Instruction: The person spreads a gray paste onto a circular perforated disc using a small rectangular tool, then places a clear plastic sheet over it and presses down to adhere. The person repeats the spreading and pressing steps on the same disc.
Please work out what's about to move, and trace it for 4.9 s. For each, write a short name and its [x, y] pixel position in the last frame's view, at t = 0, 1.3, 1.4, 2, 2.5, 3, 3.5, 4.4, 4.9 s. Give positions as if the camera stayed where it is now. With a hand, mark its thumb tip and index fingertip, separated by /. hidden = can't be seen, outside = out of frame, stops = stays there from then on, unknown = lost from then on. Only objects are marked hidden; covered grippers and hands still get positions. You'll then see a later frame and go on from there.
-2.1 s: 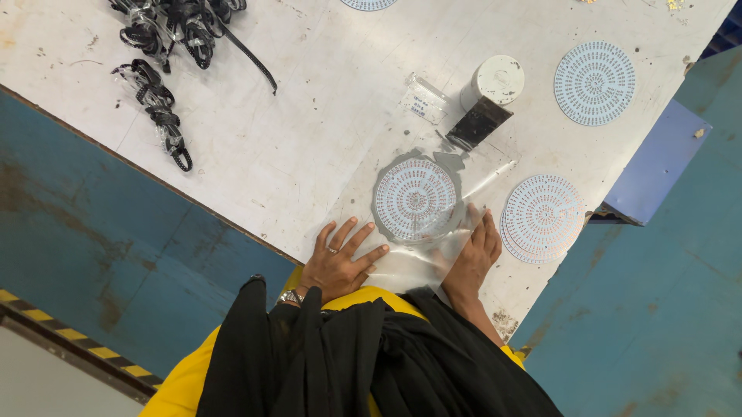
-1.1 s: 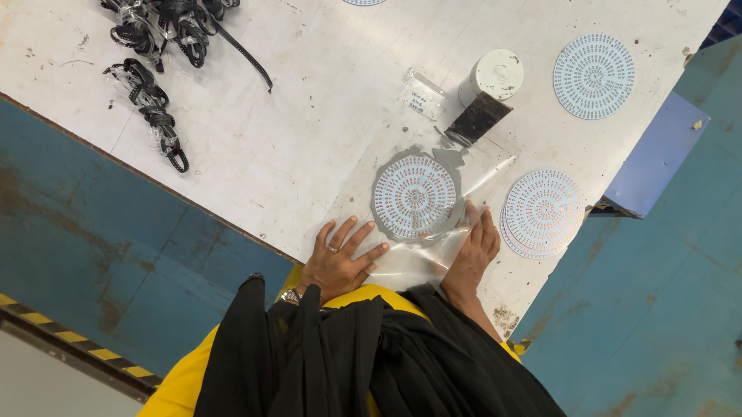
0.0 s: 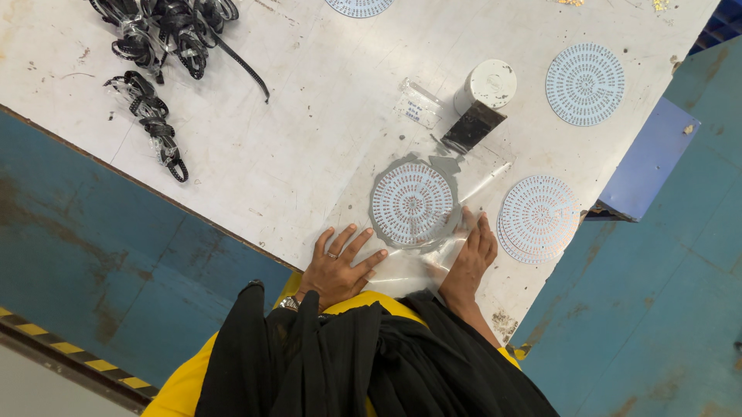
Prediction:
right hand: [418, 258]/[468, 214] [432, 246]/[463, 216] [432, 246]/[464, 216] [432, 244]/[459, 220] [430, 243]/[456, 219] [445, 242]/[466, 216] [423, 244]/[458, 217] [443, 244]/[465, 217] [439, 243]/[462, 218]

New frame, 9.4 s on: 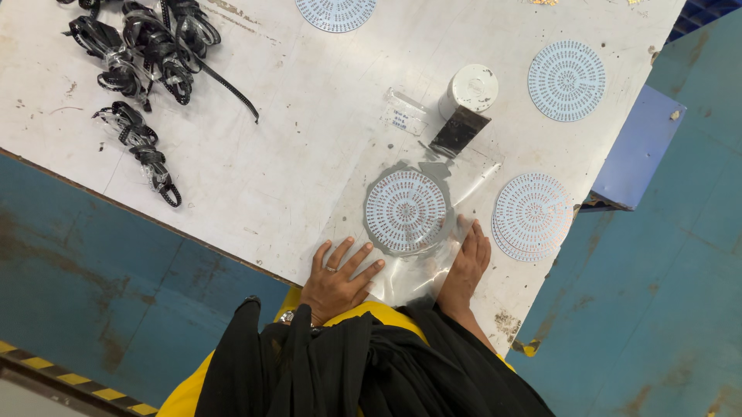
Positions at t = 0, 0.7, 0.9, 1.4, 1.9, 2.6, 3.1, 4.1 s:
left hand: [374, 285]/[381, 264] [374, 284]/[381, 262] [374, 285]/[381, 263] [375, 284]/[383, 262] [378, 272]/[387, 252] [378, 269]/[386, 248] [376, 286]/[386, 265] [369, 295]/[381, 272]
right hand: [442, 246]/[452, 223] [441, 246]/[452, 222] [439, 246]/[451, 222] [442, 244]/[454, 221] [444, 245]/[459, 220] [433, 226]/[456, 209] [443, 250]/[459, 224] [433, 254]/[451, 235]

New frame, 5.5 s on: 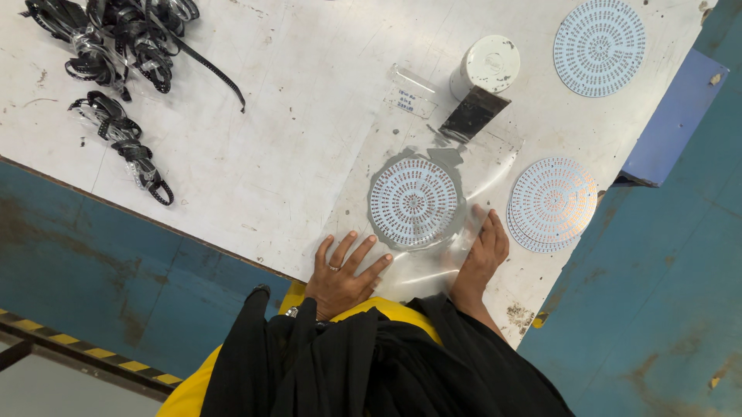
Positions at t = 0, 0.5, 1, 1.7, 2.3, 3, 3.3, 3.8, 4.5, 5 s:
dark rectangular scraper: [474, 115] [474, 115] [474, 115] [474, 115] [474, 115] [474, 115] [474, 115] [468, 113] [454, 134] [460, 136]
left hand: [380, 280]/[389, 257] [382, 277]/[387, 255] [380, 277]/[387, 255] [378, 260]/[385, 242] [373, 229]/[387, 214] [384, 239]/[396, 224] [383, 245]/[394, 229] [386, 247]/[396, 232] stops
right hand: [460, 234]/[467, 215] [457, 239]/[463, 219] [449, 240]/[462, 217] [473, 255]/[483, 232] [446, 239]/[440, 222] [475, 204]/[490, 176] [480, 141]/[532, 93] [458, 135]/[514, 80] [474, 122]/[474, 98] [479, 126]/[473, 120]

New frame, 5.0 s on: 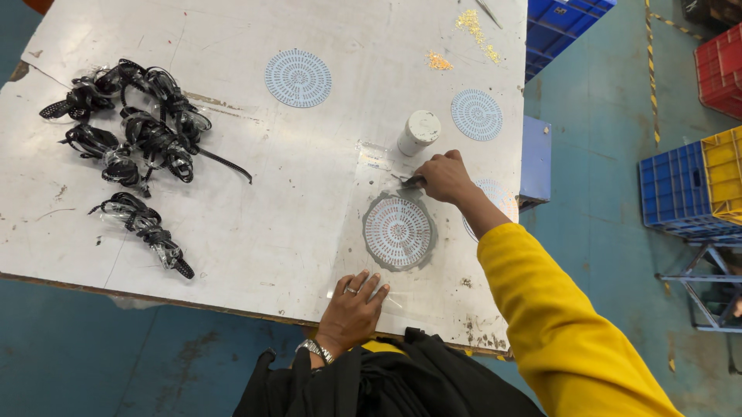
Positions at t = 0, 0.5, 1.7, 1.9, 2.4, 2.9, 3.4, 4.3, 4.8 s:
dark rectangular scraper: [414, 182] [416, 193] [395, 209] [393, 214] [396, 214] [393, 208] [404, 199] [379, 218] [383, 244]
right hand: [418, 183]/[413, 180] [422, 193]/[419, 191] [404, 210]/[396, 202] [414, 235]/[396, 215] [415, 217]/[405, 214] [406, 204]/[402, 201] [418, 202]/[404, 194] [399, 219]/[381, 214] [398, 237]/[384, 234]

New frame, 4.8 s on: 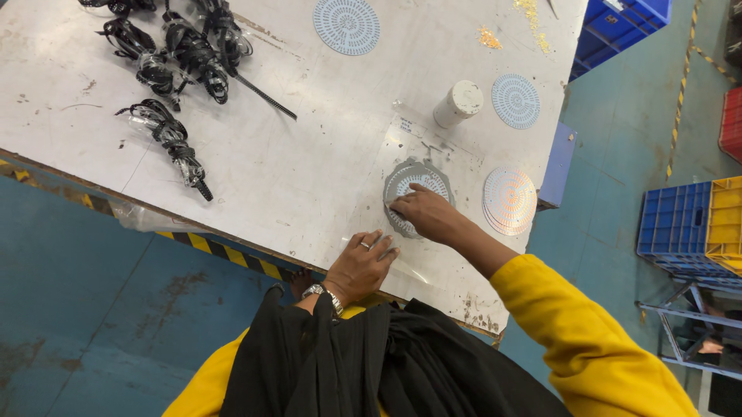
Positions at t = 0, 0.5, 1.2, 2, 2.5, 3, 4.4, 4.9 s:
dark rectangular scraper: [395, 211] [403, 223] [419, 233] [404, 217] [422, 241] [420, 183] [428, 225] [415, 189]
right hand: [406, 211]/[392, 206] [422, 228]/[401, 223] [434, 233]/[414, 235] [417, 220]/[403, 219] [429, 242]/[415, 240] [431, 186]/[418, 187] [451, 234]/[426, 226] [435, 197]/[410, 190]

